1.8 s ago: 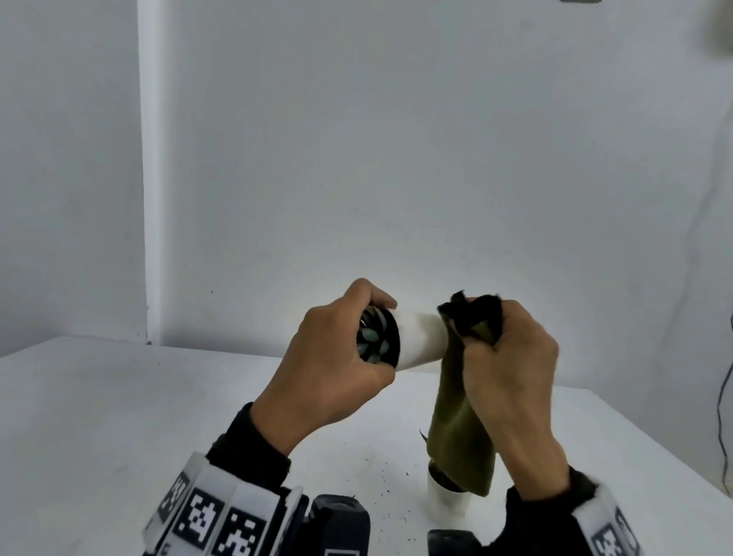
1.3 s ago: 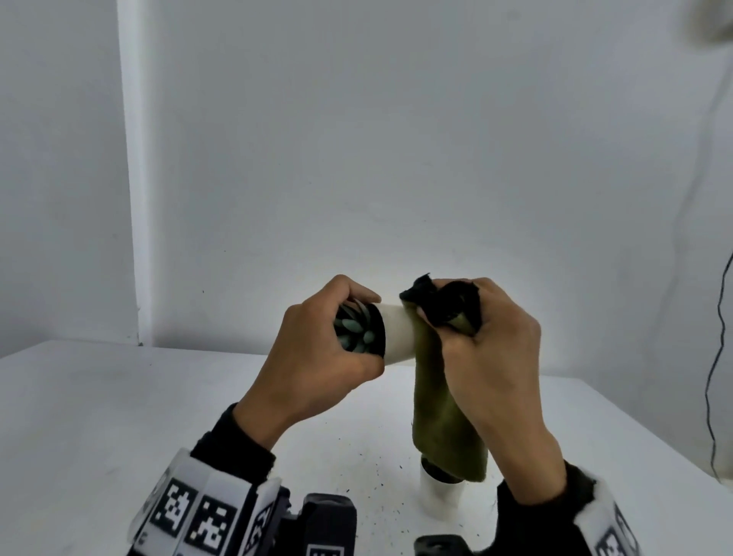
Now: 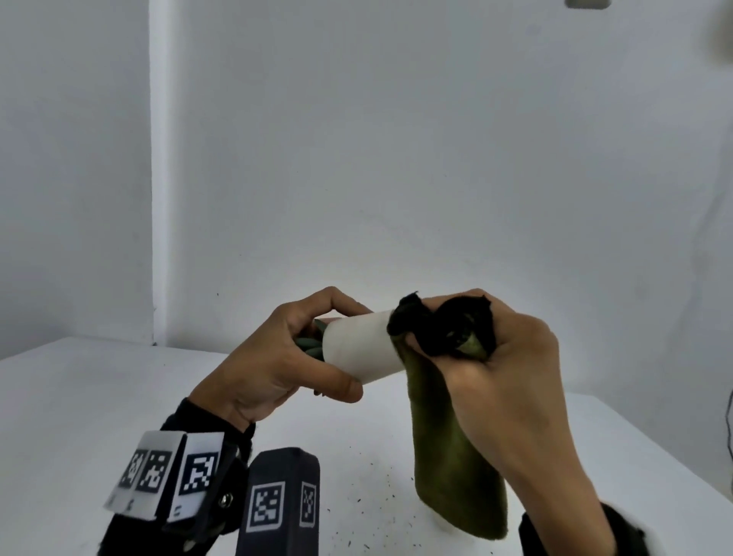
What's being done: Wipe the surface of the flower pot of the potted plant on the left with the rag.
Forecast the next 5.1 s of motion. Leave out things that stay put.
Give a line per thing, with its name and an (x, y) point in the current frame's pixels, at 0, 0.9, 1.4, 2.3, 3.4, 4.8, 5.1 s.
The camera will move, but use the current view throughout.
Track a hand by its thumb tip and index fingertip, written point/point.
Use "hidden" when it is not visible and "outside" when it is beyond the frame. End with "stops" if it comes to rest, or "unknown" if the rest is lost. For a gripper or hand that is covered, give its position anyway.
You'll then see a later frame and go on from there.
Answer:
rosette succulent in white pot: hidden (363, 345) (452, 317) (451, 315) (444, 355) (386, 341) (369, 336)
olive green rag: (444, 422) (452, 407) (494, 436) (477, 415) (502, 396) (476, 410) (488, 398)
left hand: (357, 403)/(373, 328) (353, 408)/(374, 339) (394, 363)/(387, 323) (363, 366)/(375, 296) (381, 375)/(385, 305) (389, 378)/(384, 305) (388, 365)/(365, 294)
right hand: (410, 340)/(402, 331) (426, 347)/(394, 326) (431, 365)/(415, 360) (457, 341)/(422, 310) (469, 310)/(480, 297) (447, 338)/(446, 311) (458, 321)/(475, 320)

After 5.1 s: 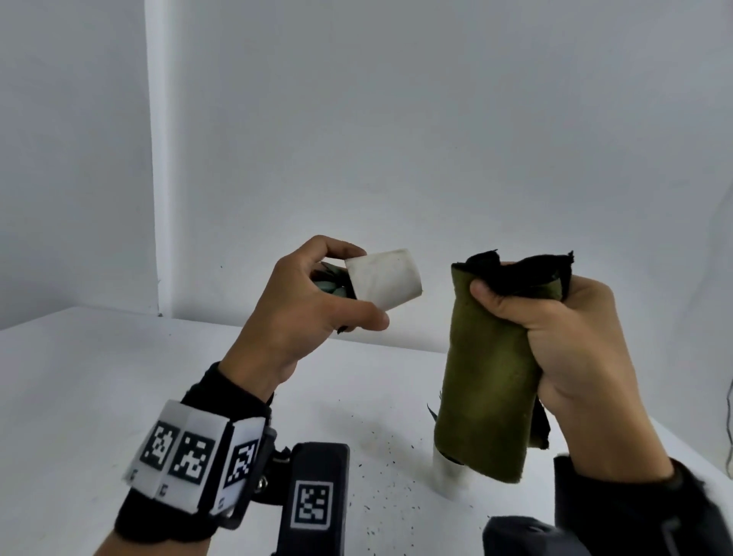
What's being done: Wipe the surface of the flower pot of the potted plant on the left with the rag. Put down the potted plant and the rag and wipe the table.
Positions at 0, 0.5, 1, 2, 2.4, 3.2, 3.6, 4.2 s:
rosette succulent in white pot: (373, 282) (356, 386) (301, 404) stops
olive green rag: (493, 367) (454, 381) (448, 386) (395, 335) (413, 367) (369, 533) (402, 411) outside
spiky succulent in white pot: (448, 468) (448, 468) (448, 468) (448, 468) (498, 422) (538, 417) (503, 425) (462, 449)
left hand: (391, 333)/(369, 262) (345, 400)/(364, 358) (331, 415)/(352, 342) (397, 340)/(395, 321) (402, 365)/(394, 365) (370, 496)/(418, 518) (389, 391)/(403, 393) (299, 550)/outside
right hand: (465, 289)/(483, 289) (441, 314)/(451, 310) (432, 327)/(445, 316) (438, 435)/(474, 348) (468, 421)/(469, 380) (501, 388)/(511, 351) (478, 411)/(483, 365) (441, 431)/(449, 364)

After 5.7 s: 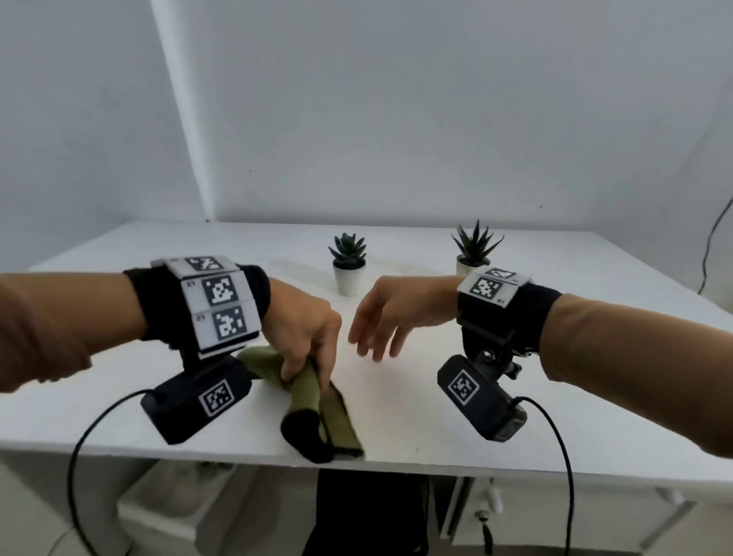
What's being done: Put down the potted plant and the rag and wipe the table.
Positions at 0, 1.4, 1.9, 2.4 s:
olive green rag: (307, 404) (298, 361) (327, 465) (185, 310)
left hand: (294, 373)/(334, 394) (270, 325)/(316, 355) (314, 405)/(351, 459) (147, 288)/(189, 305)
right hand: (377, 344)/(355, 344) (407, 291)/(399, 291) (444, 293)/(423, 293) (428, 309)/(419, 295)

